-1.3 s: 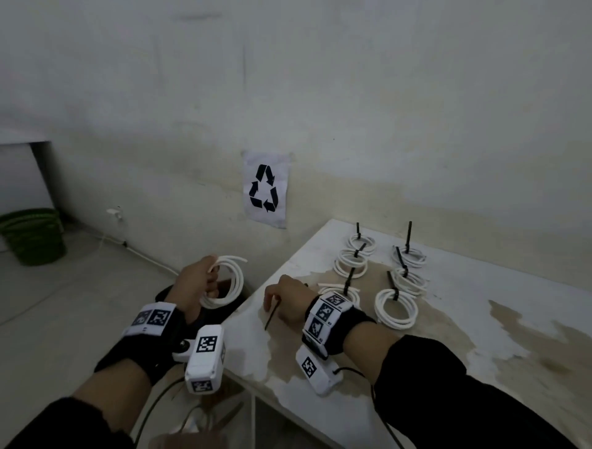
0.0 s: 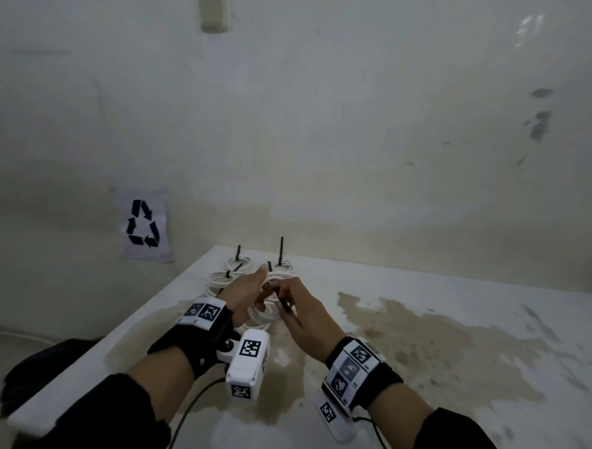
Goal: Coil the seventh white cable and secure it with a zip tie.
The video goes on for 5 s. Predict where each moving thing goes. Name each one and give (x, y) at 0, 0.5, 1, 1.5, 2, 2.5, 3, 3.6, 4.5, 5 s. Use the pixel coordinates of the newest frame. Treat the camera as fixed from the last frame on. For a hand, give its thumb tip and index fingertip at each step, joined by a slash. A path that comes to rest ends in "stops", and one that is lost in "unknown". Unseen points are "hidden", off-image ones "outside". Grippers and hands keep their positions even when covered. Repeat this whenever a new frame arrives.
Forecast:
coiled white cable: (275, 292) (320, 294) (340, 301) (345, 307) (347, 318) (353, 325) (347, 329) (350, 323) (363, 316) (334, 299)
black zip tie: (283, 302) (323, 282) (352, 278) (356, 287) (363, 293) (368, 294) (365, 297) (360, 278) (371, 270) (340, 271)
left hand: (267, 263)/(278, 286) (318, 261)/(319, 272) (339, 268)/(341, 266) (347, 273)/(347, 275) (356, 282)/(358, 288) (364, 283)/(372, 296) (367, 296)/(367, 309) (359, 287)/(363, 297) (358, 276)/(358, 305) (327, 298)/(330, 306)
right hand: (281, 301)/(282, 301) (330, 295)/(334, 293) (357, 269)/(352, 285) (358, 280)/(357, 294) (363, 275)/(358, 283) (376, 277)/(379, 284) (374, 287)/(375, 290) (364, 281)/(350, 309) (375, 279)/(368, 299) (367, 280)/(366, 295)

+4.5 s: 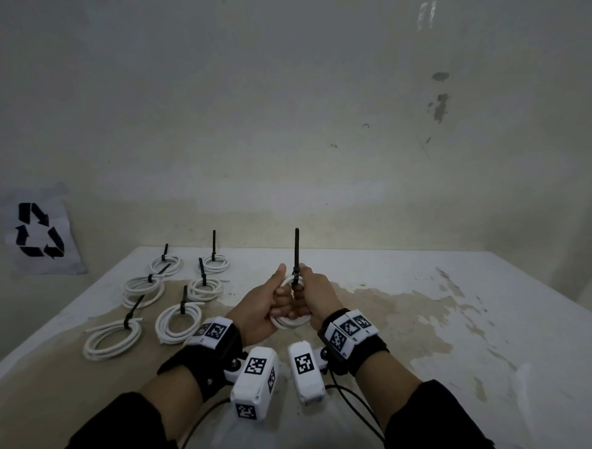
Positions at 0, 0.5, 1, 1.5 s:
coiled white cable: (290, 304) (265, 290) (258, 264) (258, 265)
black zip tie: (296, 256) (270, 260) (259, 246) (258, 250)
left hand: (283, 264)/(283, 294) (258, 290)/(262, 297) (254, 261)/(253, 267) (252, 259)/(249, 272)
right hand: (302, 264)/(295, 286) (298, 266)/(299, 280) (290, 294)/(298, 300) (294, 289)/(303, 293)

